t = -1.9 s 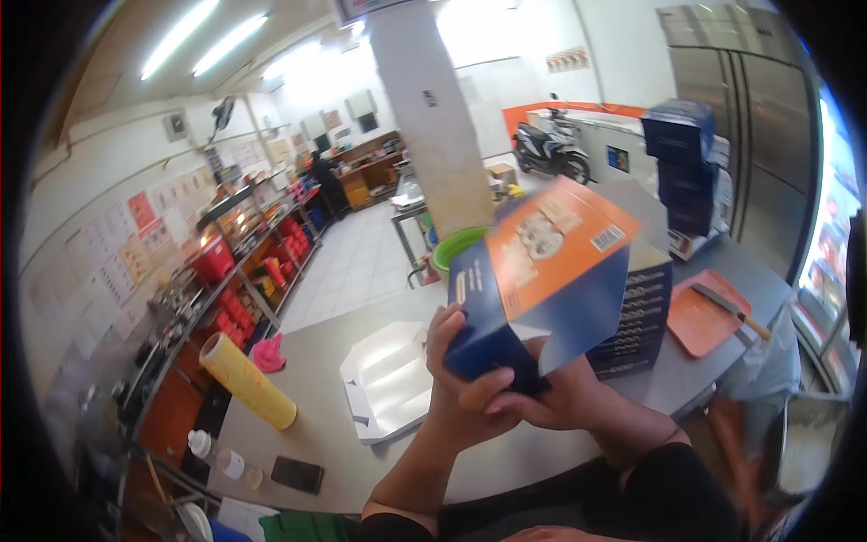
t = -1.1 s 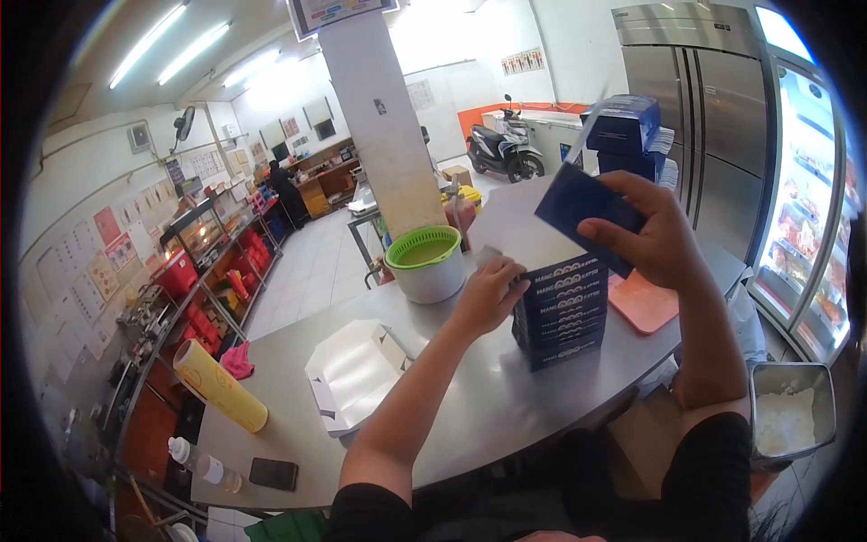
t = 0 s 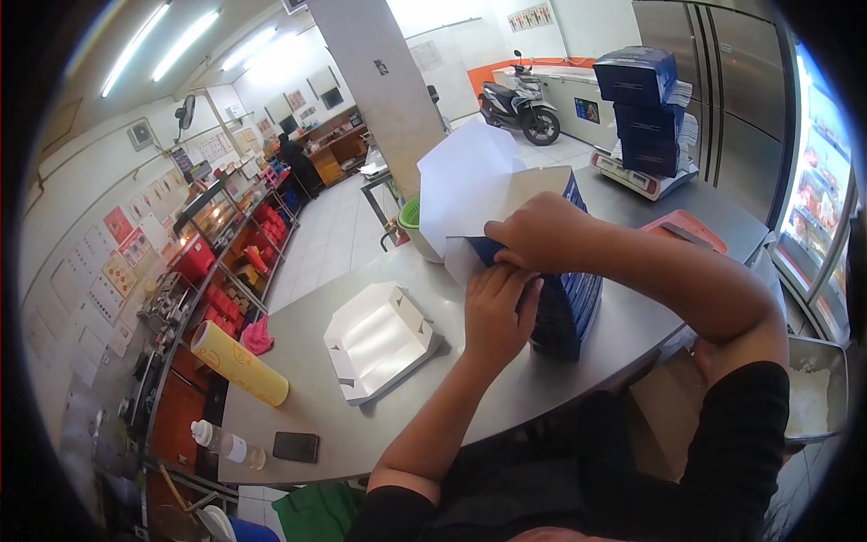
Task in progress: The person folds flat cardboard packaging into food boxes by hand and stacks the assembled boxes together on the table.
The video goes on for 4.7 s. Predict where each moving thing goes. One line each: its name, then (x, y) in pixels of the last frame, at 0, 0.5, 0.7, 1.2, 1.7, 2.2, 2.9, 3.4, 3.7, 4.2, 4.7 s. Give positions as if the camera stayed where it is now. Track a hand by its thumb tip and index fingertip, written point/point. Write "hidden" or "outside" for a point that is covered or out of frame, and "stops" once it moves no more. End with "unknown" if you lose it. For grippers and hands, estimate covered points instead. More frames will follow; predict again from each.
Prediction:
blue and orange cardboard food box: (508, 214) (527, 230) (518, 236) (531, 226) (529, 226) (530, 220) (507, 196) (507, 229) (516, 228) (523, 225) (533, 233)
left hand: (534, 284)/(534, 271) (534, 282)/(523, 272) (535, 283)/(519, 259) (539, 280)/(521, 253) (519, 288)/(503, 256) (530, 305)/(509, 271) (555, 316)/(542, 282) (553, 305)/(546, 281) (549, 296)/(545, 285) (545, 298)/(534, 289) (543, 303)/(530, 283)
right hand: (503, 260)/(510, 240) (523, 271)/(529, 260) (509, 236)/(519, 230) (553, 186)/(553, 180) (566, 191)/(566, 191) (519, 292)/(526, 276) (501, 182)/(507, 186) (516, 267)/(533, 237) (517, 271)/(535, 248) (533, 276)/(532, 256) (536, 278)/(534, 268)

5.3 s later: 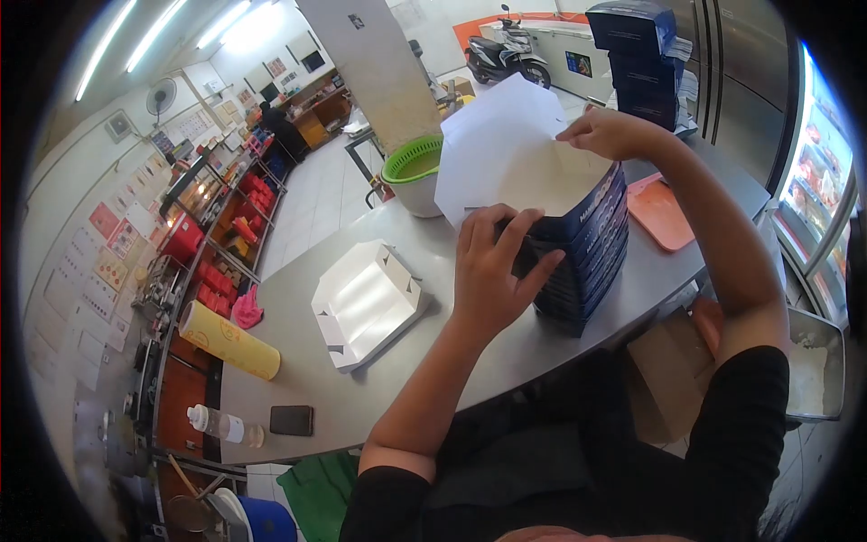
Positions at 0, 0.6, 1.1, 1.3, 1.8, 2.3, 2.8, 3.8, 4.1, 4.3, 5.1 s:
blue and orange cardboard food box: (542, 183) (484, 197) (433, 244) (433, 242) (433, 247) (433, 246) (429, 251) (445, 251) (444, 249) (442, 248) (437, 252)
stack of nested blue food boxes: (580, 260) (543, 236) (504, 243) (507, 245) (510, 246) (508, 246) (501, 249) (517, 253) (515, 250) (512, 250) (503, 254)
left hand: (557, 253)/(533, 218) (508, 219)/(493, 228) (414, 262)/(417, 262) (446, 256)/(420, 238) (519, 261)/(515, 236) (515, 273)/(520, 243) (516, 271)/(513, 240) (524, 274)/(523, 245) (523, 274)/(522, 245) (521, 276)/(523, 247) (514, 273)/(521, 249)
right hand: (567, 138)/(561, 140) (619, 247)/(603, 242) (564, 290)/(572, 224) (580, 277)/(574, 206) (577, 311)/(568, 218) (568, 322)/(570, 221) (569, 306)/(559, 218) (570, 314)/(568, 231) (571, 313)/(570, 232) (580, 297)/(579, 222) (540, 311)/(518, 285)

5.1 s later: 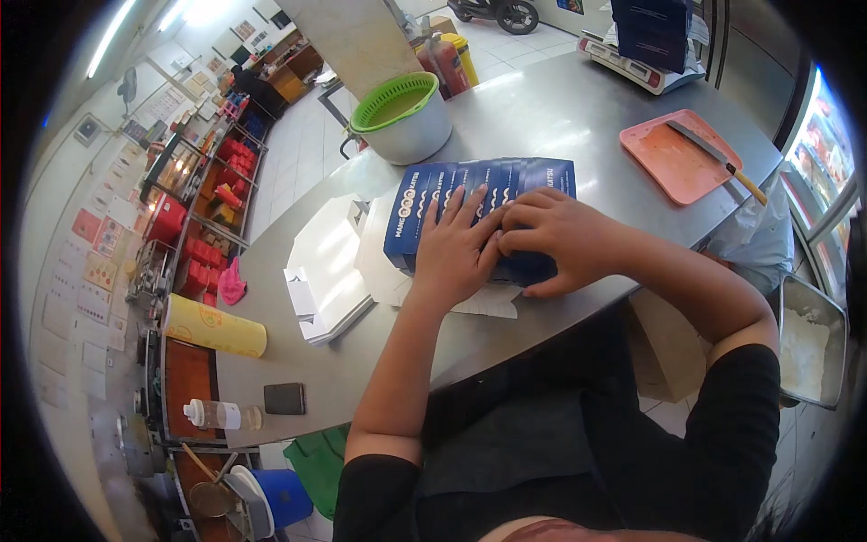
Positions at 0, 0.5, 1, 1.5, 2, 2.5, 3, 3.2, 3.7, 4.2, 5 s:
blue and orange cardboard food box: (404, 214) (400, 216) (400, 220) (403, 222) (403, 225) (404, 226) (405, 228) (408, 225) (418, 232) stops
stack of nested blue food boxes: (481, 217) (478, 220) (474, 221) (474, 222) (471, 224) (470, 224) (472, 225) (476, 222) (492, 218) (496, 211) (507, 210)
blue cardboard food box: (553, 183) (551, 181) (549, 190) (547, 192) (546, 203) (545, 207) (546, 205) (554, 203) (564, 185) (564, 173) (571, 172)
left hand: (499, 233)/(507, 203) (498, 238)/(507, 207) (505, 246)/(514, 209) (510, 250)/(514, 214) (511, 249)/(515, 212) (511, 248)/(515, 213) (515, 253)/(509, 209) (526, 263)/(517, 211) (543, 238)/(531, 197) (548, 233)/(535, 196) (564, 217)/(547, 199)
right hand: (531, 282)/(503, 250) (534, 279)/(506, 254) (542, 285)/(512, 260) (551, 280)/(512, 260) (546, 294)/(519, 272) (546, 292)/(523, 281) (552, 286)/(533, 255) (536, 274)/(555, 229) (557, 255)/(563, 212) (572, 239)/(589, 189) (572, 229)/(588, 188)

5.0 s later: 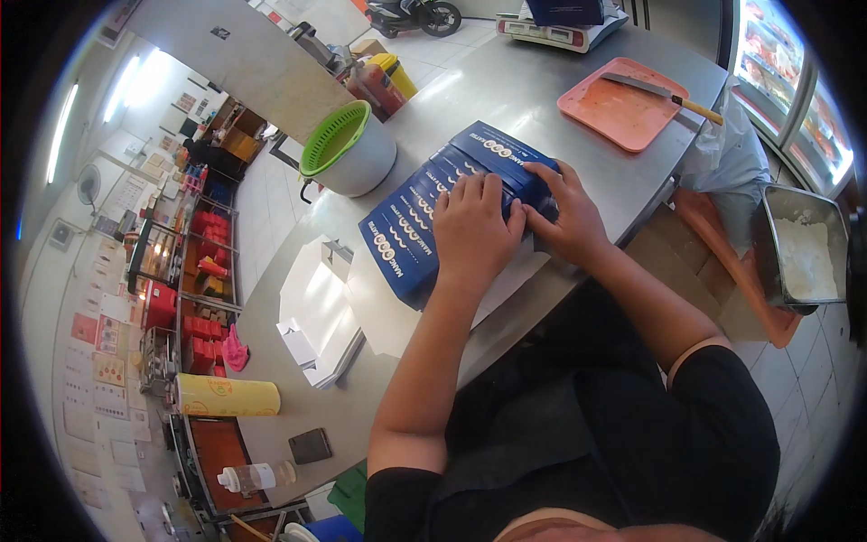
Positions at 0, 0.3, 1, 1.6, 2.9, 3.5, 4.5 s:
blue and orange cardboard food box: (386, 255) (389, 262) (376, 270) (380, 256) (394, 300) (369, 340) (369, 314)
stack of nested blue food boxes: (458, 210) (456, 212) (469, 249) (475, 249) (499, 318) (477, 346) (467, 300)
blue cardboard food box: (509, 154) (504, 154) (534, 209) (537, 221) (576, 320) (558, 337) (538, 277)
left hand: (515, 200)/(494, 188) (516, 200)/(494, 187) (491, 218)/(473, 204) (482, 190)/(469, 179) (526, 291)/(512, 254) (503, 318)/(488, 278) (497, 277)/(456, 224)
right hand: (527, 209)/(532, 164) (528, 207)/(533, 160) (520, 175)/(513, 158) (498, 155)/(483, 177) (573, 255)/(540, 249) (542, 275)/(513, 272) (496, 186)/(484, 210)

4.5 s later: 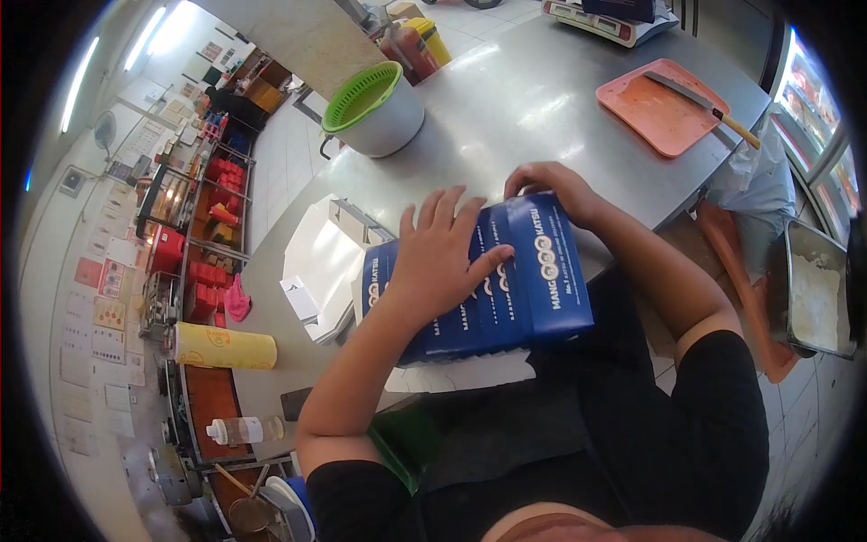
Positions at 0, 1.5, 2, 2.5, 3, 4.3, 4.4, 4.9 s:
blue and orange cardboard food box: (375, 282) (384, 297) (382, 298) (382, 298) (383, 297) (387, 294) (386, 293) (376, 292)
stack of nested blue food boxes: (477, 280) (470, 243) (467, 246) (467, 247) (467, 242) (473, 238) (475, 237) (474, 266)
blue cardboard food box: (553, 268) (534, 199) (531, 198) (531, 197) (532, 185) (527, 177) (528, 178) (536, 234)
left hand: (511, 262)/(477, 201) (522, 303)/(522, 253) (518, 303)/(525, 254) (531, 289)/(524, 248) (522, 280)/(518, 240) (513, 280)/(521, 223) (512, 283)/(520, 223) (442, 311)/(407, 256)
right hand: (523, 168)/(508, 190) (545, 266)/(551, 223) (545, 266)/(541, 236) (544, 271)/(546, 225) (552, 252)/(557, 204) (580, 205)/(563, 162) (568, 216)/(553, 164) (547, 190)/(538, 203)

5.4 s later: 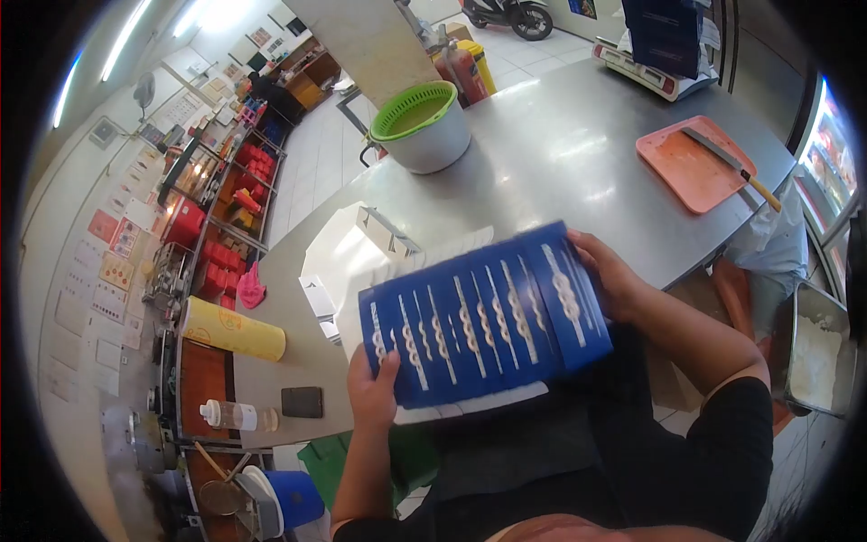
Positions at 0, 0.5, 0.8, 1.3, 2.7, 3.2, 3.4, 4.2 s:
blue and orange cardboard food box: (381, 346) (342, 379) (343, 405) (339, 387) (378, 455) hidden hidden hidden
stack of nested blue food boxes: (481, 318) (473, 364) (481, 373) (477, 364) (500, 383) (500, 379) (502, 376) (487, 379)
blue cardboard food box: (569, 295) (587, 328) (601, 337) (604, 322) (582, 334) (569, 336) (569, 340) (644, 234)
left hand: (394, 350)/(389, 332) (351, 434)/(354, 390) (360, 461)/(369, 434) (346, 442)/(361, 414) (498, 405)/(503, 323) (494, 379)/(501, 314) (492, 376)/(504, 313) (423, 373)/(378, 325)
right hand: (567, 235)/(540, 260) (597, 401)/(584, 270) (615, 416)/(620, 281) (622, 401)/(620, 264) (603, 358)/(591, 274) (572, 360)/(565, 272) (574, 356)/(568, 268) (680, 199)/(658, 199)

